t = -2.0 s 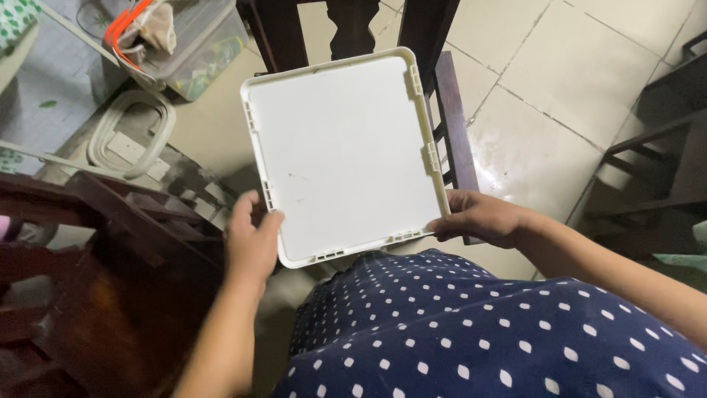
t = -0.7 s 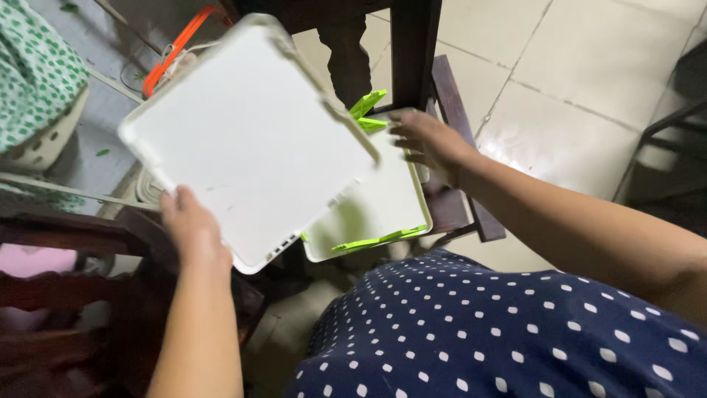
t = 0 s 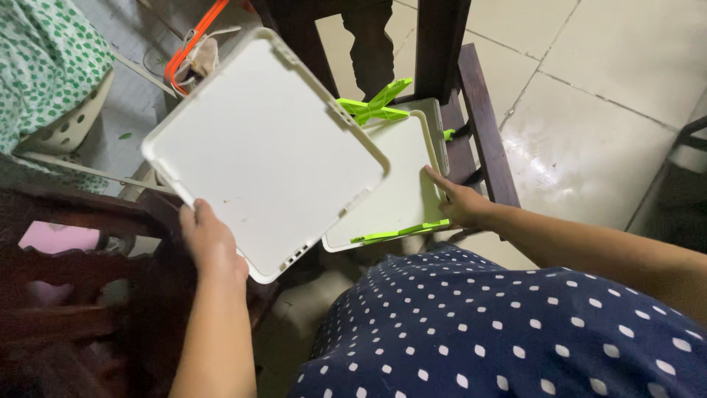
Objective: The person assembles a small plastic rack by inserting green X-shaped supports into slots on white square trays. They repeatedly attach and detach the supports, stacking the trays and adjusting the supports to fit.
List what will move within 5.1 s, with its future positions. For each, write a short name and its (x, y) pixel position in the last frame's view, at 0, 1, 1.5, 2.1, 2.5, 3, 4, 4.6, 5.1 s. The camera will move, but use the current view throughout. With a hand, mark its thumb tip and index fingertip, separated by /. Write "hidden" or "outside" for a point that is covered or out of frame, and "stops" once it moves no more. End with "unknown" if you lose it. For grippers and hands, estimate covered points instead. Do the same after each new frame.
white square plastic tray: (265, 155) (341, 165) (343, 173) (342, 166) (342, 176) (340, 173) (321, 167) (329, 173) (324, 162)
left hand: (198, 199)/(201, 192) (235, 189)/(261, 186) (263, 209)/(279, 207) (273, 235)/(272, 211) (284, 224)/(273, 209) (263, 215)/(272, 204) (260, 201)/(264, 201) (271, 202)/(266, 193) (267, 204)/(263, 189)
right hand: (442, 208)/(427, 166) (419, 129)/(406, 135) (408, 160)/(403, 151) (404, 152)/(399, 146) (405, 161)/(402, 156) (403, 161)/(402, 159) (418, 253)/(406, 230) (414, 234)/(400, 226) (405, 242)/(399, 220)

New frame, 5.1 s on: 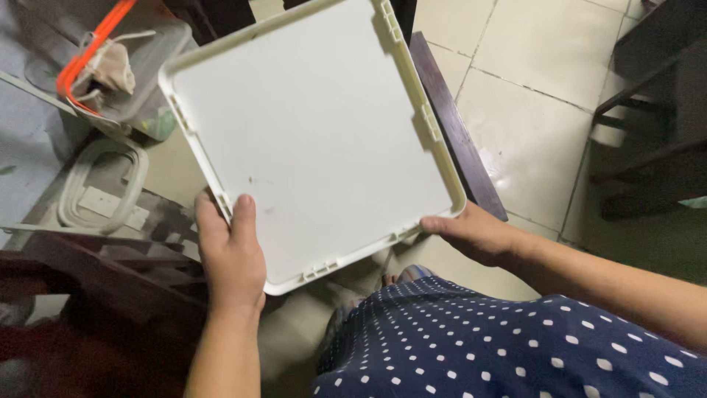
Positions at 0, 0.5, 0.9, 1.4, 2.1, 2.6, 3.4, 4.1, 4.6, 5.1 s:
white square plastic tray: (313, 138) (330, 153) (325, 161) (324, 155) (320, 101) (310, 75) (324, 64) (318, 64) (321, 66) (321, 49)
green X-shaped support: (398, 237) (398, 237) (398, 237) (398, 237) (398, 237) (398, 237) (387, 192) (382, 196) stops
left hand: (246, 199)/(236, 182) (246, 188)/(237, 171) (231, 184)/(219, 175) (231, 189)/(223, 182) (231, 153)/(215, 146) (217, 115)/(212, 104) (235, 104)/(226, 95) (224, 104)/(195, 99) (231, 105)/(202, 101) (224, 84)/(200, 88)
right hand: (426, 225)/(406, 203) (444, 191)/(442, 203) (444, 179)/(418, 181) outside outside outside/(469, 385) (434, 154)/(415, 137) (432, 149)/(413, 133) (433, 150)/(415, 138) (430, 152)/(411, 146)

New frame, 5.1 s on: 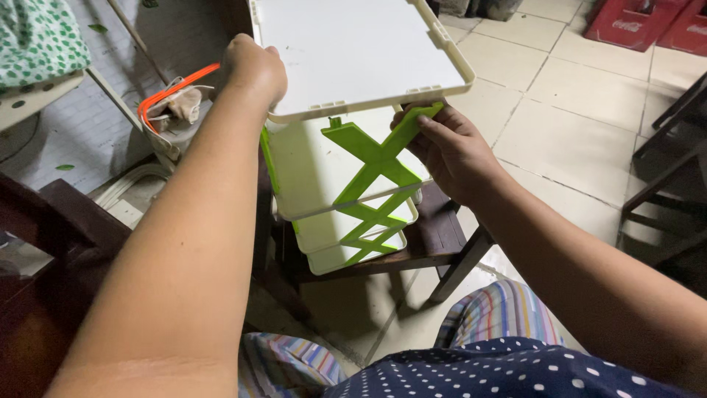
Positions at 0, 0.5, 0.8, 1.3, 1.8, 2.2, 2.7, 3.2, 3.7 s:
white square plastic tray: (351, 44) (355, 51) (355, 53) (267, 27) (250, 32) (370, 43) (356, 44) (365, 48) (365, 47)
left hand: (272, 48)/(252, 53) (273, 51)/(254, 52) (276, 61)/(254, 59) (226, 38)/(233, 43) (212, 47)/(229, 46) (272, 26)/(257, 18) (266, 52)/(250, 39) (282, 49)/(254, 32) (286, 52)/(258, 37)
right hand: (425, 115)/(410, 111) (425, 115)/(410, 109) (424, 115)/(411, 109) (422, 111)/(410, 101) (428, 100)/(414, 104) (423, 108)/(411, 104) (425, 108)/(411, 105) (405, 125)/(412, 106) (375, 165)/(377, 127)

